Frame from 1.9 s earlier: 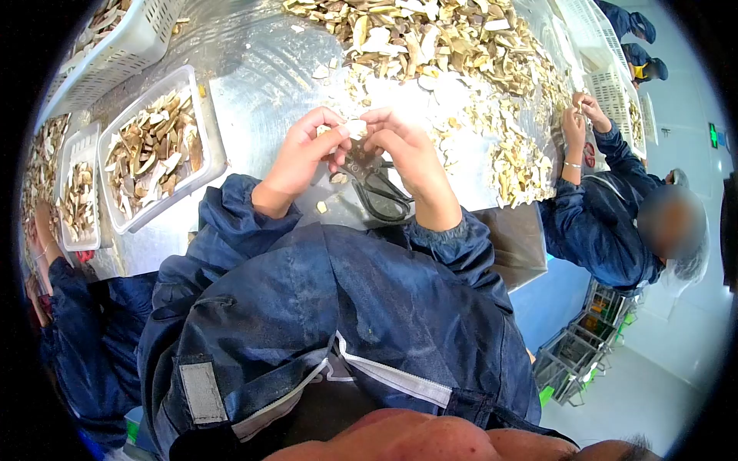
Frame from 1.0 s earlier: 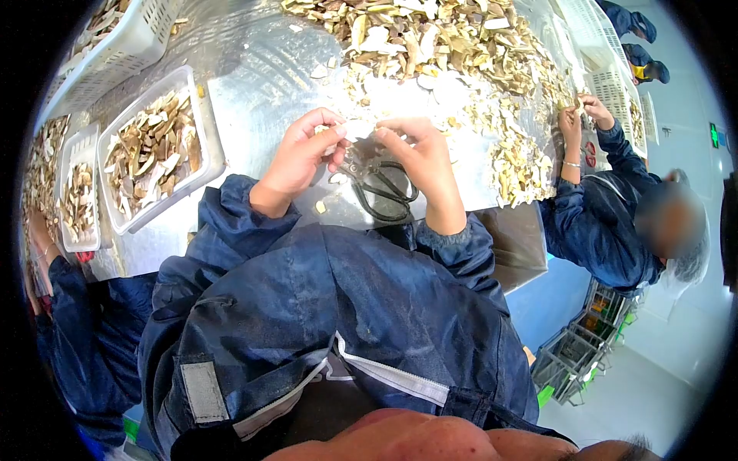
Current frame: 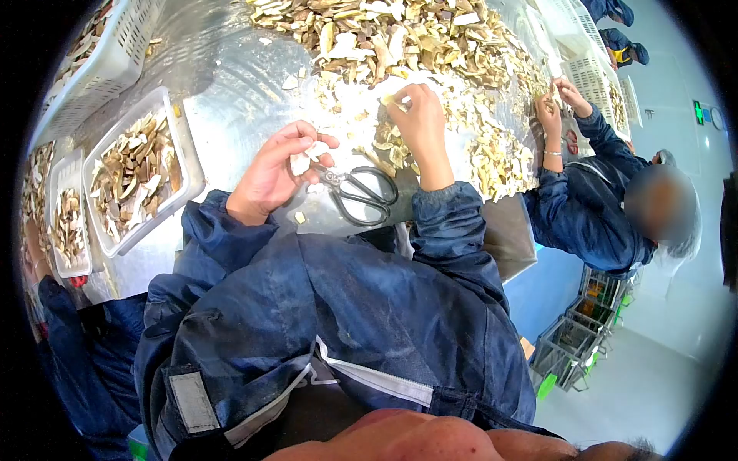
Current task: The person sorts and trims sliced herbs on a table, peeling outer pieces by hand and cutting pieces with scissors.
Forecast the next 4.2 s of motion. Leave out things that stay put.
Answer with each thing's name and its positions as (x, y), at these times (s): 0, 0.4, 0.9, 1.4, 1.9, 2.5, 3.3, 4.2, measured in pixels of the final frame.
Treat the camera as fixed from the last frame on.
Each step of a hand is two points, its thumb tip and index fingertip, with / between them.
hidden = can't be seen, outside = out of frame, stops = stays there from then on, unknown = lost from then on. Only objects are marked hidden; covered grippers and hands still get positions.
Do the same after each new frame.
handful of pale dried slices: (306, 159) (310, 149) (312, 145) (305, 154) (315, 159) (313, 171) (307, 166) (301, 171)
left hand: (309, 136)/(313, 138) (317, 141)/(327, 125) (317, 140)/(325, 134) (305, 135)/(322, 129) (302, 130)/(331, 128) (311, 141)/(337, 145) (326, 149)/(323, 154) (298, 131)/(308, 150)
right hand: (393, 105)/(400, 98) (361, 122)/(360, 114) (331, 145)/(329, 137) (420, 131)/(427, 129) (406, 122)/(410, 115) (396, 133)/(408, 137) (332, 163)/(333, 166) (416, 115)/(429, 113)

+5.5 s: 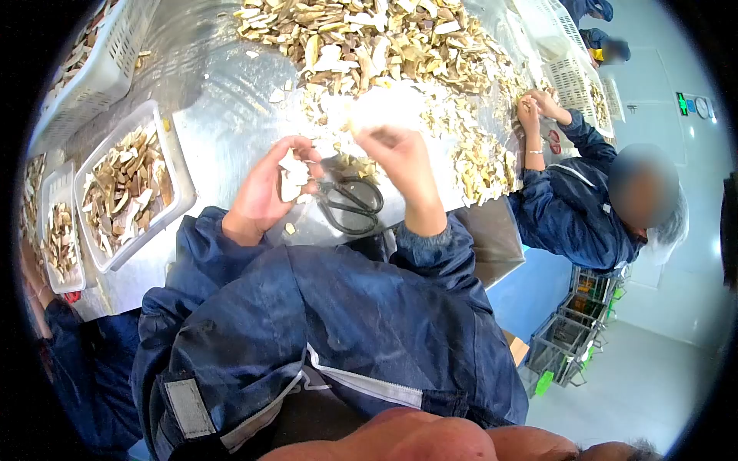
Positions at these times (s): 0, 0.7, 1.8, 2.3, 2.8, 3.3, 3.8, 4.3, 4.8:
handful of pale dried slices: (293, 176) (285, 176) (283, 171) (281, 167) (279, 167) (283, 165) (280, 170) stops
left hand: (280, 138)/(306, 145) (286, 145)/(302, 144) (282, 142)/(303, 137) (272, 136)/(295, 131) (269, 138)/(288, 129) (269, 133)/(294, 127) (280, 143)/(294, 134) stops
right hand: (357, 137)/(357, 136) (369, 118)/(366, 117) (345, 71)/(353, 63) (344, 104)/(342, 113) (328, 131)/(338, 127) (318, 139)/(323, 136) (354, 101)/(363, 98) (346, 109)/(352, 101) (341, 111)/(349, 109)

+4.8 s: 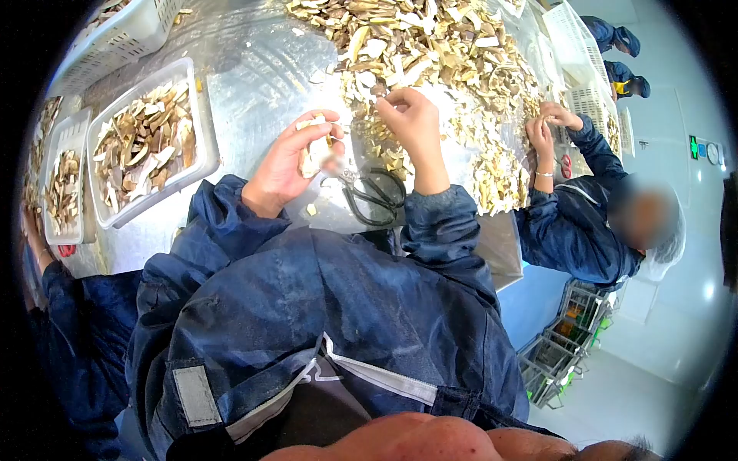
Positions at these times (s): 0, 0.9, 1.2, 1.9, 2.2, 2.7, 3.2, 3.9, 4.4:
large translucent plastic tray: (150, 143) (150, 143) (150, 143) (150, 143) (150, 143) (150, 143) (150, 143) (150, 143) (162, 125)
handful of pale dried slices: (316, 149) (318, 152) (295, 149) (107, 75) hidden hidden hidden hidden hidden
left hand: (324, 126)/(336, 117) (332, 132)/(337, 122) (307, 129)/(312, 119) (126, 62)/(129, 47) (97, 94)/(101, 74) (104, 152)/(92, 126) (170, 259)/(162, 245) (101, 214)/(93, 207) (113, 200)/(118, 196)
right hand: (381, 103)/(389, 103) (364, 136)/(364, 136) (381, 132)/(372, 127) (361, 153)/(354, 147) (363, 154)/(355, 149) (358, 159)/(350, 156) (338, 171)/(331, 166) (329, 194)/(323, 189) (306, 211)/(300, 205)

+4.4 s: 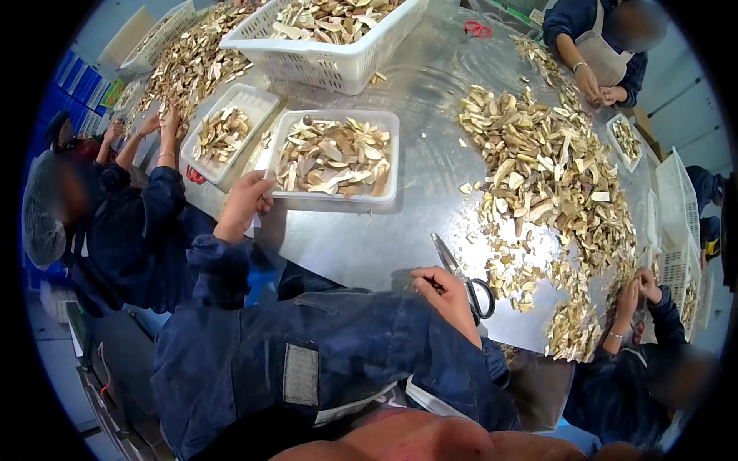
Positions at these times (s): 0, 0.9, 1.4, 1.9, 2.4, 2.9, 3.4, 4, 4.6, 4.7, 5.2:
large translucent plastic tray: (334, 157) (303, 5) outside outside outside (345, 174) (357, 172) stops
small brown dried slice: hidden hidden hidden hidden hidden hidden hidden hidden (414, 97) (436, 139) (489, 288)
left hand: (271, 179)/(274, 180) (201, 58)/(212, 59) outside outside (196, 9)/(211, 2) (266, 181)/(272, 189) (351, 28)/(344, 29) (351, 21)/(345, 23) (407, 97)/(413, 95) (433, 144)/(436, 143) (488, 293)/(489, 291)
right hand: (419, 283)/(415, 278) (412, 286)/(408, 281) (424, 273)/(413, 268) (445, 262)/(432, 259) (416, 269)/(405, 263) (412, 268)/(405, 265) (411, 269)/(407, 266) (417, 269)/(406, 263) (416, 271)/(409, 265) (425, 274)/(419, 268) (496, 289)/(493, 284)

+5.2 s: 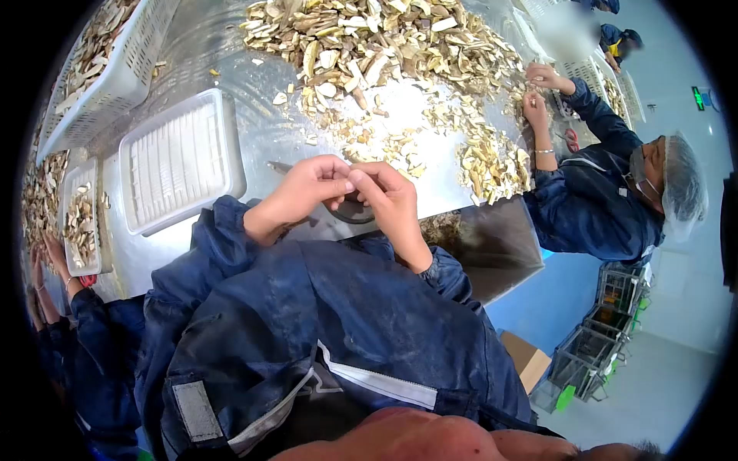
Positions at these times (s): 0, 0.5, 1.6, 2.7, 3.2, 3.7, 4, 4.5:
small bunch of white dried slices: hidden hidden hidden (323, 128) (311, 140) (279, 149) (281, 152) (281, 156)
left hand: (351, 184)/(353, 182) (322, 141)/(323, 138) (295, 137)/(303, 143) (298, 137)/(308, 136) (302, 142)/(308, 148) (277, 131)/(288, 139) (283, 133)/(289, 139) (286, 136)/(292, 136)
right hand: (357, 174)/(353, 172) (391, 118)/(394, 117) (328, 150)/(335, 148) (324, 138)/(327, 121) (315, 149)/(316, 153) (333, 115)/(351, 114) (336, 123)/(352, 120) (349, 121)/(360, 124)

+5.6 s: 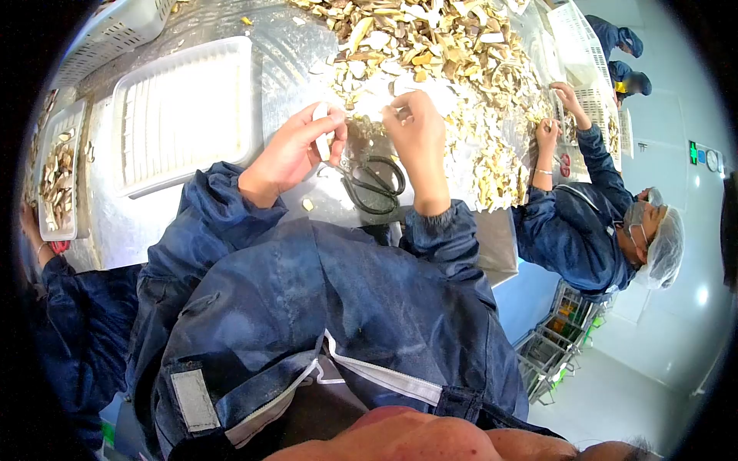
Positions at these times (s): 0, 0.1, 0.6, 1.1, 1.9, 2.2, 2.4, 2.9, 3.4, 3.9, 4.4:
small bunch of white dried slices: (323, 133) (325, 135) (323, 138) (319, 140) (316, 145) (321, 148) (317, 148) (314, 147) (312, 145) (320, 135) (315, 134)
left hand: (338, 115)/(345, 121) (340, 115)/(347, 120) (342, 123)/(347, 124) (344, 125)/(348, 128) (338, 115)/(340, 122) (349, 122)/(350, 132) (336, 117)/(341, 127) (327, 114)/(338, 121) (323, 113)/(333, 120) (313, 97)/(342, 95) (319, 98)/(339, 94)
right hand: (388, 114)/(396, 109) (379, 126)/(384, 115) (363, 130)/(364, 136) (353, 134)/(357, 140) (391, 129)/(395, 119) (358, 135)/(355, 142) (377, 129)/(374, 128) (419, 111)/(428, 103) (405, 122)/(417, 115) (378, 102)/(379, 105) (369, 94)/(369, 93)

